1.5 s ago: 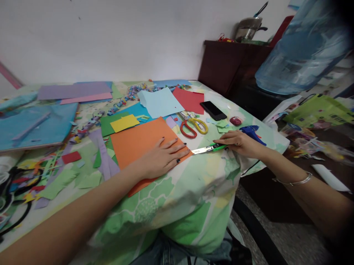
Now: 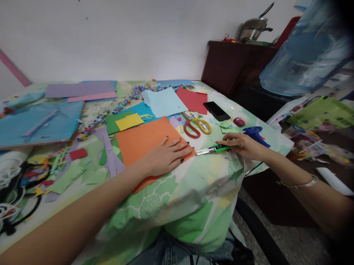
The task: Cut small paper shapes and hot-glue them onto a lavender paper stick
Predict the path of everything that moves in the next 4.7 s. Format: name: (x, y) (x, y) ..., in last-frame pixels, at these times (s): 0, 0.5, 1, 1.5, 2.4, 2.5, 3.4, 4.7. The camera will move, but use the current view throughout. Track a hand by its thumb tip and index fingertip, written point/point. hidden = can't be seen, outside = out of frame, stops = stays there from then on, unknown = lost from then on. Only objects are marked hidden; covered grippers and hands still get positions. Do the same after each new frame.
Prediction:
left hand: (183, 160)/(194, 150) (182, 162)/(188, 161) (182, 162)/(188, 160) (182, 162)/(185, 162) (172, 160)/(182, 163) (172, 160)/(181, 164) (169, 165)/(181, 163) (171, 163)/(181, 161)

